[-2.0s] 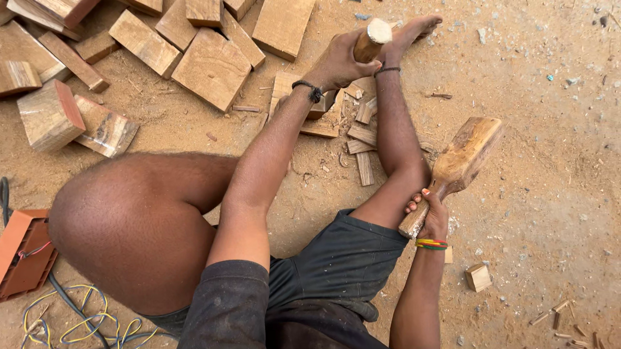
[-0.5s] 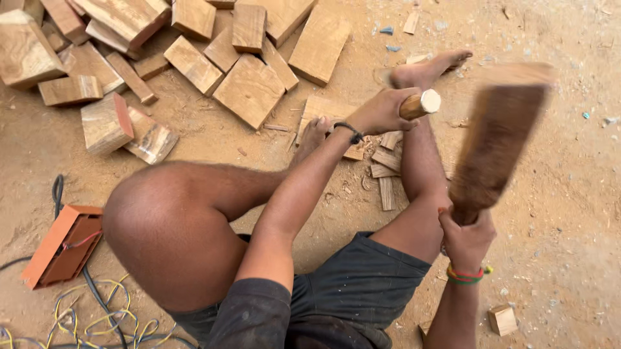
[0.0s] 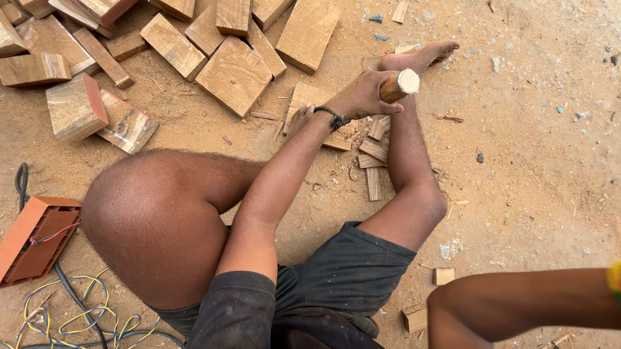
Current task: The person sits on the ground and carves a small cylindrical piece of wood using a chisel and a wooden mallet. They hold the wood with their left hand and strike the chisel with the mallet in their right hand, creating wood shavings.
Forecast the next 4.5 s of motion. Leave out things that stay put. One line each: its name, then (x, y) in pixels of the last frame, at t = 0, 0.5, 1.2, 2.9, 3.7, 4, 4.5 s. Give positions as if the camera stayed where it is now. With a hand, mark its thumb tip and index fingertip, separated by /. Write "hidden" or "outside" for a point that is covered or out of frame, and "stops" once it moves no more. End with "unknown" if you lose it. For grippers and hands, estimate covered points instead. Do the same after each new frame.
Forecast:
wooden-handled chisel: (392, 89) (368, 96) (341, 104) (306, 13) (306, 96) (308, 91) (306, 83)
paddle-shaped wooden mallet: (433, 123) (405, 111) (504, 214) hidden hidden hidden hidden
chunky wooden block: (335, 129) (335, 129) (335, 129) (335, 129) (354, 138) (454, 155) (444, 165)
left hand: (401, 113)/(401, 89) (381, 120)/(382, 104) (360, 114)/(350, 102) (293, 48)/(293, 19) (302, 119)/(308, 98) (308, 114)/(311, 91) (309, 110)/(311, 84)
right hand: (604, 223)/outside (443, 165)/(457, 151) (447, 234)/(447, 233) (357, 170)/(371, 149) (355, 141)/(360, 143) (458, 172)/(448, 155) (465, 179)/(452, 170)

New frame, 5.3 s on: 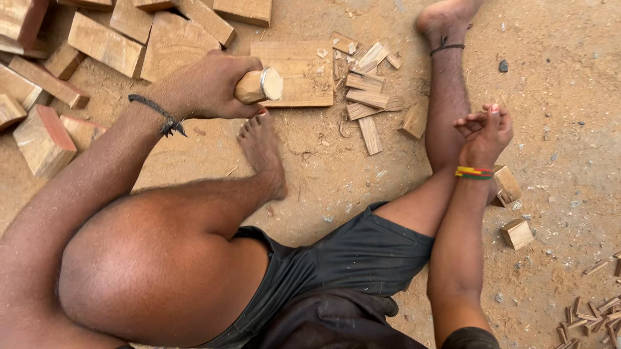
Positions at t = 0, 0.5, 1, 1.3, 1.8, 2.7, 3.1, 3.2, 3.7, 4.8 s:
wooden-handled chisel: (252, 86) (227, 89) (246, 93) (251, 83) (264, 74) (262, 69) (266, 75) (266, 77) (268, 75) (236, 82)
small flat wood piece: hidden hidden hidden (386, 76) (372, 91) (353, 100) (345, 104) (344, 105) (324, 125) (308, 91)
left hand: (258, 116)/(255, 85) (239, 115)/(238, 81) (255, 117)/(252, 92) (261, 111)/(261, 75) (274, 104)/(269, 71) (274, 101)/(268, 62) (278, 108)/(276, 61) (279, 109)/(276, 68) (276, 105)/(272, 74) (245, 109)/(242, 81)
right hand: (492, 106)/(487, 107) (412, 78)/(413, 76) (365, 93)/(369, 80) (373, 88)/(376, 77) (353, 97)/(357, 76) (329, 112)/(328, 98) (333, 114)/(330, 108) (335, 115)/(327, 104) (322, 119)/(332, 121) (316, 86)/(315, 77)

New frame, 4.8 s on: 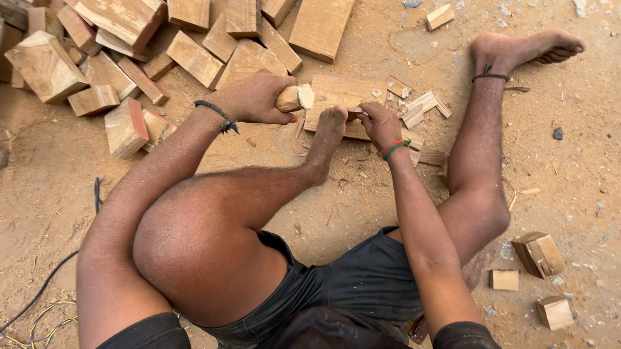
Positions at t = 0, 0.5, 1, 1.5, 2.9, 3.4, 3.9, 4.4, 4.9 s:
wooden-handled chisel: (290, 99) (264, 95) (242, 10) (394, 6) (406, 81) (400, 96) (387, 98) (392, 91) (385, 97)
paddle-shaped wooden mallet: (474, 270) (474, 270) (474, 270) (474, 270) (487, 273) outside (612, 233) outside (424, 104)
small flat wood piece: (354, 114) (351, 112) (355, 129) (355, 129) hidden hidden hidden hidden hidden
left hand: (293, 123)/(295, 99) (268, 122)/(265, 97) (267, 49)/(261, 0) (421, 19)/(403, 2) (423, 91)/(413, 68) (409, 123)/(412, 102) (403, 110)/(399, 86) (404, 111)/(403, 91) (402, 115)/(400, 95)
right hand: (361, 115)/(361, 107) (361, 114)/(360, 105) (530, 195)/(531, 192) (492, 266)/(499, 275) (458, 273)/(477, 267) (542, 275)/(598, 283) (516, 238)/(581, 253) (595, 205)/outside (461, 164)/(512, 113)

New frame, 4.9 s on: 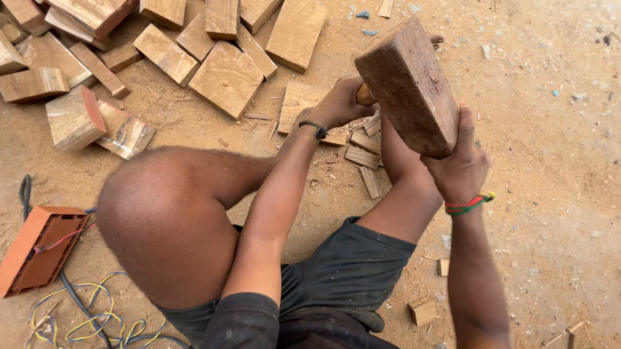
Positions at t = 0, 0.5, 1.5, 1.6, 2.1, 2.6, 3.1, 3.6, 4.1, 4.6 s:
wooden-handled chisel: (365, 94) (370, 96) (355, 110) (358, 104) (357, 108) (357, 105) (356, 108) (348, 113) (352, 108) (353, 108)
paddle-shaped wooden mallet: (412, 95) (498, 97) (397, 88) (398, 83) (396, 79) (489, 89) (404, 86) (385, 85) (429, 80) (458, 80)
left hand: (379, 110)/(378, 94) (381, 113)/(381, 89) (366, 120)/(366, 103) (369, 122)/(367, 106) (369, 122)/(365, 105) (368, 123)/(364, 105) (369, 120)/(367, 102) (364, 121)/(360, 105) (367, 121)/(365, 100) (366, 121)/(361, 106)
right hand: (427, 151)/(468, 109) (445, 144)/(504, 114) (409, 140)/(444, 92) (411, 144)/(447, 98) (409, 137)/(454, 91) (436, 130)/(493, 103) (407, 138)/(451, 90) (396, 137)/(430, 86) (416, 129)/(458, 86) (433, 133)/(494, 95)

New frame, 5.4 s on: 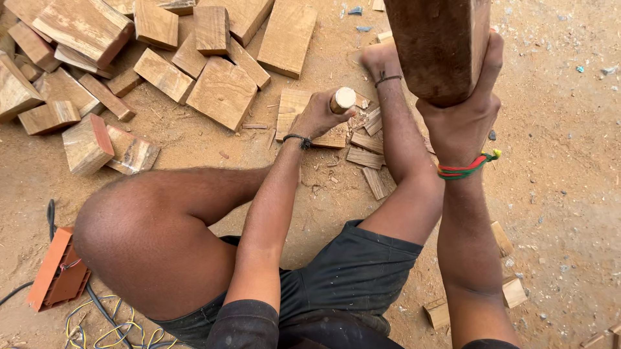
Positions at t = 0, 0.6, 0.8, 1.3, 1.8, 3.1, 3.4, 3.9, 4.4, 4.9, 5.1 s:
wooden-handled chisel: (339, 103) (342, 116) (338, 94) (354, 91) (355, 88) (356, 89) (350, 75) (353, 84) (346, 86) (347, 91) (337, 113)
paddle-shaped wooden mallet: (441, 53) (384, 106) (423, 123) (442, 128) (439, 121) (547, 78) (571, 78) (392, 63) (371, 59) (412, 47) (344, 84)
left hand: (355, 115)/(349, 100) (355, 126)/(351, 110) (358, 102)/(350, 96) (371, 102)/(366, 80) (369, 94)/(361, 74) (368, 103)/(368, 86) (366, 92)/(362, 73) (369, 99)/(366, 83) (358, 100)/(355, 87) (358, 107)/(355, 89) (350, 118)/(345, 106)
right hand: (422, 98)/(485, 47) (382, 159)/(414, 121) (395, 167)/(411, 148) (410, 160)/(415, 156) (407, 154)/(414, 150) (476, 114)/(548, 103) (514, 114)/(606, 93) (421, 111)/(463, 52) (417, 108)/(447, 48) (416, 102)/(460, 40) (386, 127)/(398, 72)

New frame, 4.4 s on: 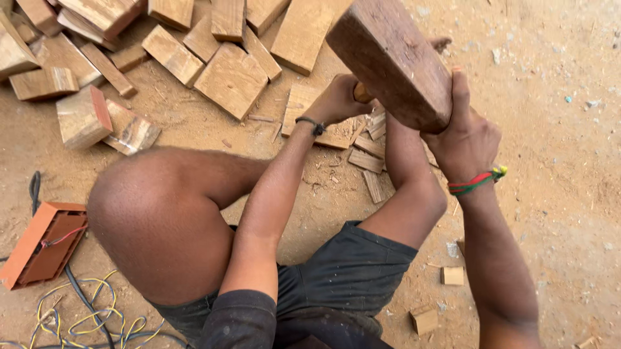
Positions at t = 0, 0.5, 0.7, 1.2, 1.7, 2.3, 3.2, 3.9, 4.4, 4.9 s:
wooden-handled chisel: (363, 92) (363, 97) (348, 117) (372, 102) (362, 85) (363, 74) (374, 79) (358, 105) (376, 92) (362, 87)
paddle-shaped wooden mallet: (396, 70) (436, 64) (363, 90) (446, 113) (472, 110) (506, 94) (544, 62) (457, 84) (493, 94) (519, 88)
left hand: (373, 108)/(371, 94) (372, 114)/(370, 97) (360, 124)/(356, 112) (385, 114)/(381, 96) (376, 97)/(372, 83) (379, 96)/(377, 79) (382, 97)/(380, 78) (373, 121)/(368, 107) (385, 113)/(386, 94) (373, 106)/(373, 89)
right hand: (431, 122)/(470, 70) (431, 116)/(484, 64) (397, 137)/(417, 86) (415, 156)/(447, 133) (430, 159)/(458, 145) (449, 137)/(499, 112) (478, 95)/(554, 53) (440, 141)/(496, 103) (451, 148)/(507, 116) (463, 139)/(525, 106)

